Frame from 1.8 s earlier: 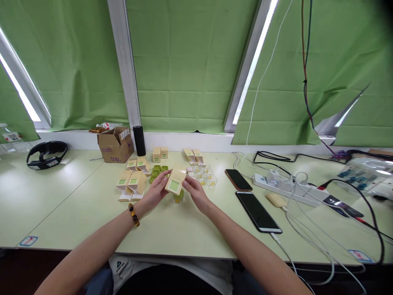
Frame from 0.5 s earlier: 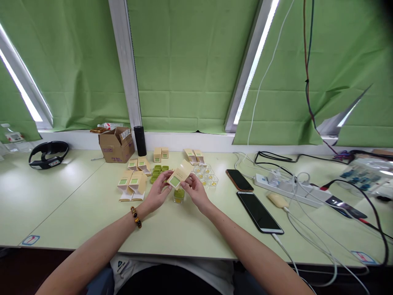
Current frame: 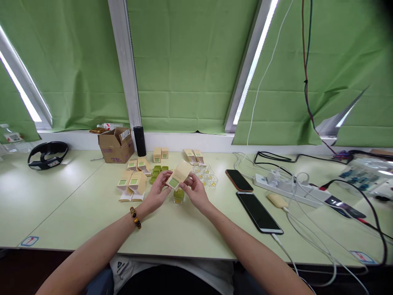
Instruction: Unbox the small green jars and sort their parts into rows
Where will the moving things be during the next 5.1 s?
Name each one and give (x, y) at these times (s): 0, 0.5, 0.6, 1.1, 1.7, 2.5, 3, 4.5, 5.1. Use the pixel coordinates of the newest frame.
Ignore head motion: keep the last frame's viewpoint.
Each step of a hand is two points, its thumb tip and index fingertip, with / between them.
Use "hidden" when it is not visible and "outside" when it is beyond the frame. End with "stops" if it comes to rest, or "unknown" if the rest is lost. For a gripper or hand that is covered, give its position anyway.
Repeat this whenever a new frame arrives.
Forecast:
cream paper carton with green label: (179, 175) (178, 175) (179, 175) (178, 177) (178, 177) (181, 180) (184, 181) (175, 181) (178, 171)
left hand: (173, 185)/(173, 173) (173, 186)/(174, 173) (173, 185)/(174, 172) (173, 185)/(173, 174) (175, 186)/(175, 173) (175, 186)/(176, 176) (172, 182)/(175, 180) (166, 181)/(168, 181) (169, 171)/(167, 180)
right hand: (180, 183)/(182, 174) (183, 179)/(183, 175) (182, 180)/(183, 175) (180, 182)/(182, 175) (183, 178)/(183, 175) (186, 177)/(181, 178) (187, 177)/(184, 178) (189, 183)/(184, 184) (191, 173)/(188, 173)

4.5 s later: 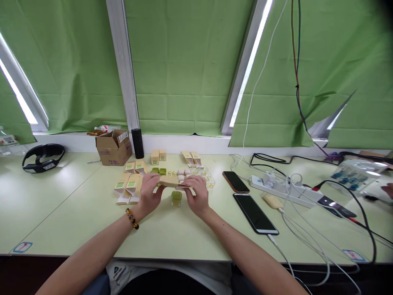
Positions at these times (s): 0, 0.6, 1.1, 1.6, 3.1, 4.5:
cream paper carton with green label: (173, 184) (176, 173) (172, 155) hidden (180, 159) (180, 159)
green square jar lid: (176, 196) (176, 196) (176, 196) (176, 196) (176, 196) (174, 185)
clear plastic outer jar shell: (176, 202) (176, 202) (176, 202) (176, 202) (176, 202) (173, 190)
left hand: (164, 183)/(166, 183) (167, 173)/(165, 182) (172, 155)/(170, 161) unknown
right hand: (186, 185)/(182, 186) (188, 175)/(186, 175) (185, 180)/(183, 183) (185, 181)/(182, 183) (186, 181)/(184, 182) (181, 187)/(179, 179)

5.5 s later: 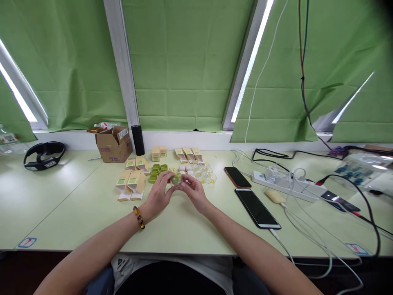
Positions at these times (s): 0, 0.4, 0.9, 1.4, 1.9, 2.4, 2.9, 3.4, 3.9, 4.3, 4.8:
green square jar lid: (176, 179) (174, 173) (175, 176) (177, 182) (177, 183) (178, 189) (178, 193) stops
clear plastic outer jar shell: (176, 183) (174, 178) (175, 182) (173, 185) (171, 184) (168, 181) (166, 173) (169, 174) (170, 175) (173, 180) (183, 176)
white inner jar cup: hidden (174, 178) (175, 182) (174, 185) (173, 184) (174, 191) (176, 198) stops
left hand: (174, 186)/(176, 175) (172, 180)/(170, 170) (176, 185)/(170, 169) (169, 186)/(175, 180) (175, 189)/(176, 176) (171, 186)/(172, 174) (168, 179)/(164, 167) (164, 172)/(166, 168) (166, 173)/(167, 169) (173, 185)/(169, 175) (171, 187)/(170, 174)

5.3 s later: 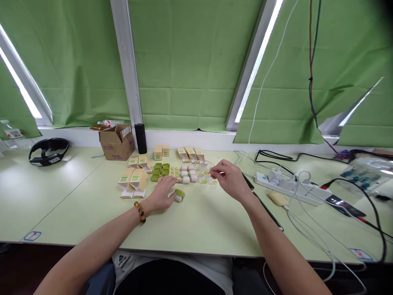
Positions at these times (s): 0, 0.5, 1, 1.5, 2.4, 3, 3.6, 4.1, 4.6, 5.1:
green square jar lid: (180, 193) (180, 193) (180, 194) (180, 193) (180, 180) (183, 178) (181, 179) stops
clear plastic outer jar shell: (211, 175) (216, 187) stops
white inner jar cup: (178, 198) (178, 198) (179, 198) (178, 198) (177, 178) (178, 178) (177, 179) (176, 183) (177, 183) (175, 180)
left hand: (173, 194)/(182, 184) (175, 194)/(182, 187) (177, 195)/(183, 187) (179, 200)/(182, 190) (175, 176)/(178, 181) (173, 182)/(175, 171) (175, 185)/(181, 173) (176, 186)/(180, 179) (177, 187)/(181, 180) (175, 184)/(179, 177)
right hand: (213, 171)/(210, 175) (228, 189)/(224, 195) (226, 190)/(221, 189) (216, 181)/(208, 179) (177, 184)/(179, 173) (180, 183)/(181, 169) (181, 178)/(177, 172) (178, 180)/(174, 173) stops

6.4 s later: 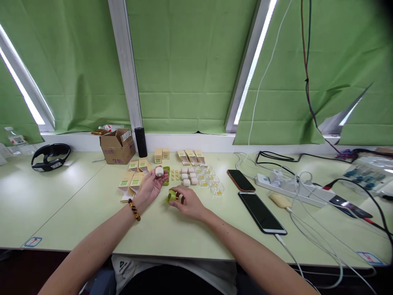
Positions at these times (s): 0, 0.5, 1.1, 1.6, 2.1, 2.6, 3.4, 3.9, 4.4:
green square jar lid: (173, 196) (180, 190) (204, 168) (201, 169) (186, 178) (182, 180) (180, 180) (179, 181) (178, 183)
white inner jar cup: (159, 171) (167, 176) (190, 187) (189, 189) (187, 189) hidden hidden hidden hidden
left hand: (158, 170)/(160, 168) (170, 179)/(168, 172) (190, 191)/(190, 186) (190, 192)/(190, 184) (170, 178)/(172, 180) (176, 188)/(179, 176) (175, 183)/(176, 181) (174, 184)/(175, 181) (173, 186)/(174, 185)
right hand: (170, 202)/(169, 193) (179, 196)/(178, 183) (203, 170)/(205, 164) (200, 172)/(202, 165) (185, 183)/(188, 172) (183, 184)/(182, 175) (182, 181)/(180, 187) (177, 189)/(181, 174) (176, 191)/(180, 179)

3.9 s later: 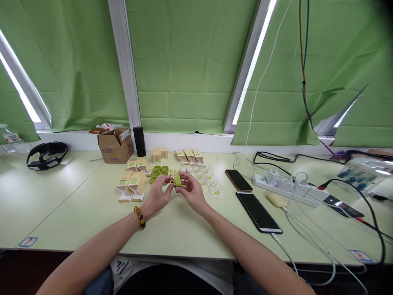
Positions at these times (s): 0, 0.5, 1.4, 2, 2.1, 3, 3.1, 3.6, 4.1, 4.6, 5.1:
left hand: (172, 184)/(173, 181) (172, 186)/(172, 185) (172, 186)/(173, 183) (175, 187)/(178, 175) (175, 187)/(178, 175) (176, 191)/(180, 181) (176, 191)/(180, 182) (177, 190)/(179, 181) stops
right hand: (175, 188)/(180, 174) (175, 191)/(178, 178) (175, 191)/(176, 178) (177, 189)/(179, 174) (178, 189)/(180, 177) (184, 186)/(177, 185) (184, 185)/(177, 185) (183, 185)/(179, 189) stops

